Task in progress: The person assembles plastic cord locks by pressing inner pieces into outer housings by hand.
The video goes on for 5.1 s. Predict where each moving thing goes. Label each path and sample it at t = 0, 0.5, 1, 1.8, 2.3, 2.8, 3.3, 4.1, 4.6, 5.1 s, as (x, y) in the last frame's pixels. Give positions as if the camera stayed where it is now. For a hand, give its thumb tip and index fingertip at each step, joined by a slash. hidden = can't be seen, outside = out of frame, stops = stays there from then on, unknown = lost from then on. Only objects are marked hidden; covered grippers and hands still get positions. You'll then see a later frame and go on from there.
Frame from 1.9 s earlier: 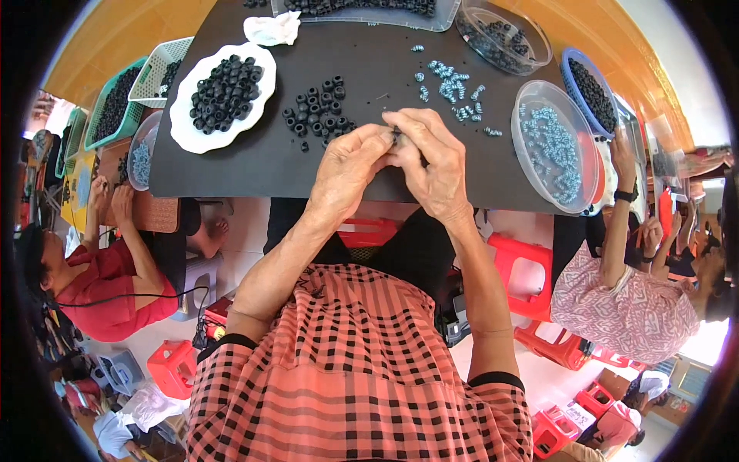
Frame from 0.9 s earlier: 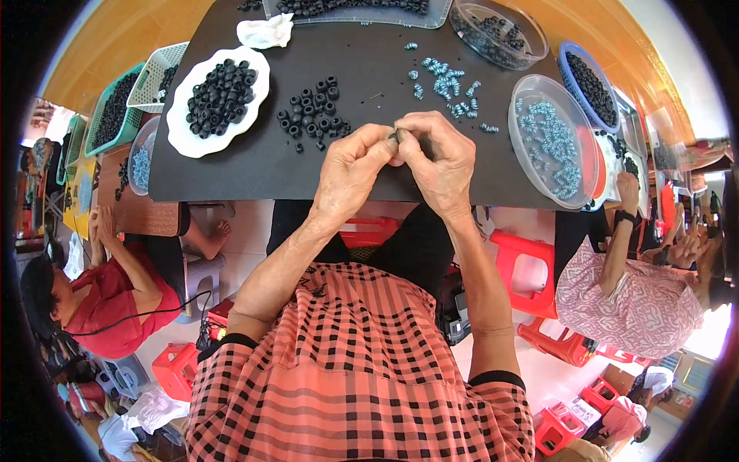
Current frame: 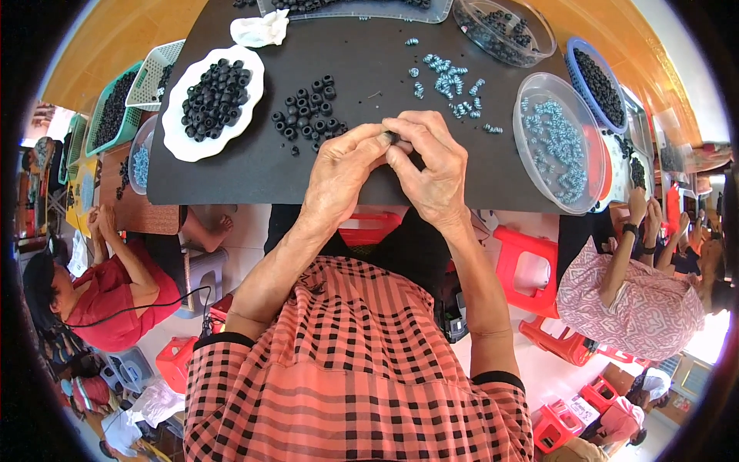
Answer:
black cord lock: (393, 137) (391, 134) (403, 132) (399, 134) (390, 138) (388, 137) (392, 139) (383, 141) (485, 44) hidden
left hand: (380, 136)/(400, 131) (380, 137)/(401, 132) (370, 136)/(386, 137) outside (599, 448)/(612, 453) (612, 434)/(617, 439) (615, 432)/(615, 439) (552, 426)/(537, 427) (391, 182)/(393, 189) (402, 198)/(405, 190)
right hand: (395, 147)/(389, 121) (391, 145)/(388, 118) (398, 144)/(400, 122) (398, 146)/(394, 121) (390, 151)/(386, 124) (388, 149)/(385, 123) (384, 152)/(383, 127) (380, 156)/(380, 129) (486, 56)/(487, 35) (450, 31)/(442, 19)

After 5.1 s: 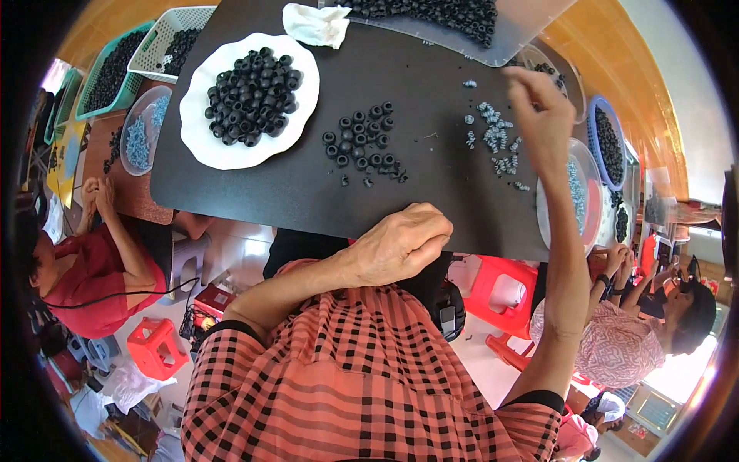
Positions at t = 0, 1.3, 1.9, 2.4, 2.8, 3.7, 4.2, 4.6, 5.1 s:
black cord lock housing: hidden (402, 140) (398, 130) (422, 156) (429, 194) (425, 206) (426, 204) (425, 202) (419, 189)
small blue spring: hidden hidden hidden (482, 141) (482, 141) (469, 146) (456, 159) (445, 169) (431, 183)
left hand: (439, 241)/(442, 234) (440, 242)/(445, 236) (438, 240)/(443, 236) (413, 200)/(423, 196) (418, 201)/(427, 186) (417, 213)/(429, 201) (420, 212)/(428, 201) (420, 210)/(428, 198) (413, 194)/(424, 187)
right hand: (515, 90)/(511, 74) (424, 129)/(418, 120) (400, 134)/(392, 117) (425, 170)/(427, 148) (428, 207)/(437, 192) (470, 149)/(471, 142) (448, 136)/(444, 119) (440, 133)/(438, 125) (446, 177)/(445, 172)

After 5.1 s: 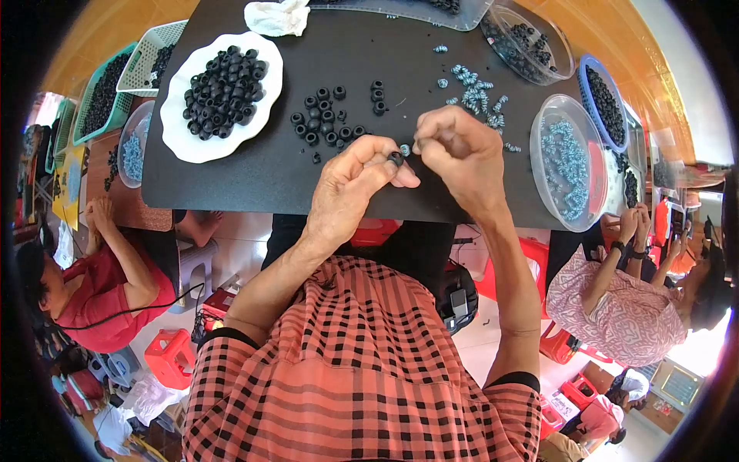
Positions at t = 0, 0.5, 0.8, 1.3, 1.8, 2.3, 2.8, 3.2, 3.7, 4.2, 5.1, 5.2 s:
black cord lock housing: (395, 158) (396, 166) (402, 170) (398, 166) (398, 160) (406, 167) (413, 172) (402, 186) (400, 182) (402, 186) (401, 155) (402, 153)
small blue spring: (405, 150) (402, 102) (397, 83) (403, 117) (410, 162) (413, 168) (417, 171) hidden hidden hidden hidden hidden
left hand: (387, 164)/(399, 155) (389, 171)/(400, 164) (397, 176)/(404, 168) (393, 174)/(401, 163) (390, 164)/(401, 159) (398, 175)/(406, 162) (404, 183)/(416, 167) (396, 198)/(402, 182) (394, 192)/(399, 180) (394, 196)/(401, 181) (395, 164)/(403, 154) (396, 162)/(404, 153)
right hand: (421, 142)/(418, 137) (436, 132)/(431, 114) (405, 94)/(396, 69) (418, 115)/(412, 103) (414, 163)/(412, 153) (418, 166)/(410, 160) (414, 152)/(411, 151) (363, 114)/(354, 102) (372, 114)/(368, 105) (355, 114)/(343, 105) (420, 151)/(412, 137) (419, 153)/(410, 141)

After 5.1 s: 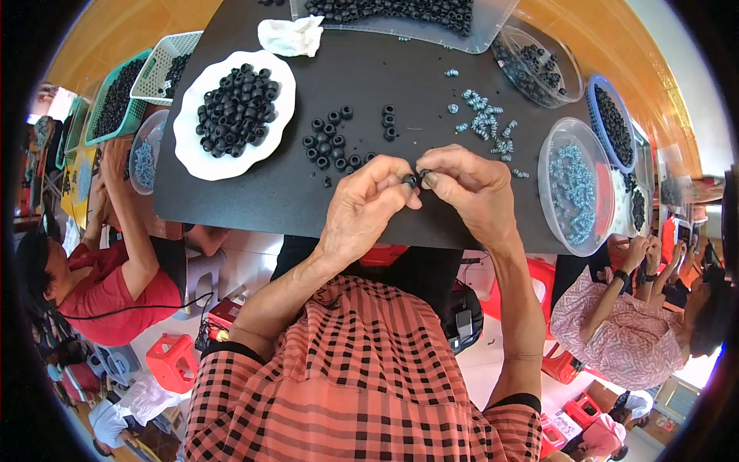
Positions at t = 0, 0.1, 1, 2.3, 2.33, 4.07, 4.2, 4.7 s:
black cord lock housing: (410, 181) (411, 179) (412, 180) (410, 184) (411, 182) (423, 166) (421, 161) (434, 167)
left hand: (403, 191)/(412, 181) (405, 189)/(413, 180) (407, 187)/(413, 180) (404, 181)/(417, 176) (406, 180)/(418, 175) (414, 165)/(427, 159) (416, 163)/(426, 160) (398, 166)/(414, 166)
right hand: (429, 178)/(422, 165) (428, 180)/(419, 169) (427, 178)/(421, 170) (414, 187)/(413, 169) (415, 186)/(414, 167) (425, 171)/(426, 150) (424, 170)/(426, 150) (427, 174)/(434, 160)

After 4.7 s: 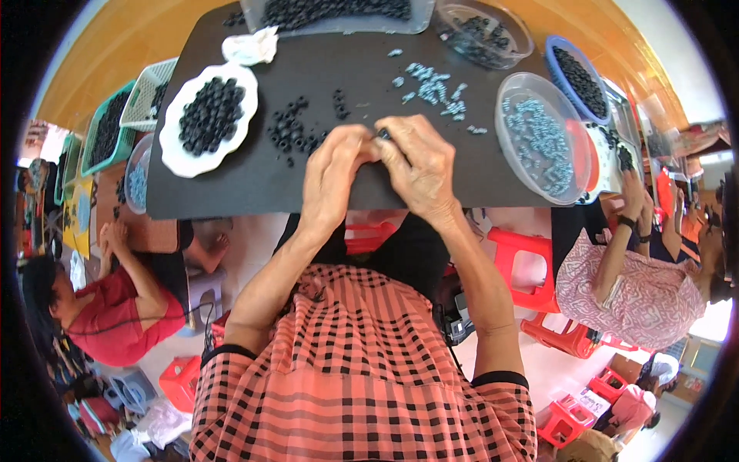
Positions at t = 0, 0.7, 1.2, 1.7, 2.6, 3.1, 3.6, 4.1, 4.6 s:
black cord lock housing: (383, 134) (479, 23) hidden hidden hidden hidden hidden hidden hidden
black cord lock housing: hidden hidden (327, 138) (331, 132) (370, 163) (375, 171) (384, 172) (393, 181) (375, 156)
small blue spring: (345, 33) (345, 33) (345, 33) (345, 33) (345, 33) (345, 33) (345, 33) (340, 36) (360, 80)
left hand: (350, 139)/(367, 138) (372, 170)/(379, 166) (390, 191)/(392, 183) (384, 203)/(384, 199) (354, 161)/(371, 151) (368, 179)/(380, 168) (380, 181)/(385, 169) (388, 191)/(393, 177) (370, 164)/(380, 153)
right hand: (380, 143)/(381, 127) (475, 32)/(479, 20) (374, 94)/(364, 85) (340, 137)/(329, 125) (374, 173)/(369, 152) (385, 153)/(385, 144) (405, 51)/(398, 45) (355, 41)/(350, 35) (378, 91)/(369, 82)

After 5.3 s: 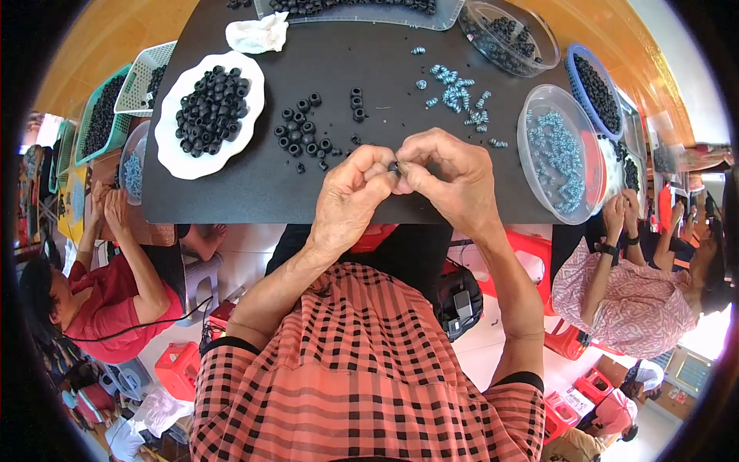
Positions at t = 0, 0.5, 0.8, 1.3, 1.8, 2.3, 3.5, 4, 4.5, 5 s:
black cord lock housing: (394, 169) (414, 207) (408, 217) (400, 208) (378, 170) (384, 159) (389, 160) (396, 160) stops
small black plunger: (367, 147) (367, 147) (366, 142) (364, 135) (398, 133) (399, 151) (394, 160) hidden hidden hidden
left hand: (390, 175)/(397, 165) (406, 216)/(416, 206) (401, 227)/(411, 218) (392, 219)/(402, 209) (374, 176)/(383, 166) (379, 164)/(388, 158) (385, 165)/(393, 158) (387, 161)/(404, 154) (389, 163)/(403, 155) (383, 160)/(395, 155)
right hand: (407, 169)/(403, 160) (396, 133)/(391, 125) (362, 133)/(353, 119) (370, 140)/(361, 130) (404, 133)/(393, 125) (405, 153)/(395, 137) (400, 163)/(394, 149) (404, 171)/(400, 144) (398, 168)/(396, 147) (394, 167)/(397, 142)

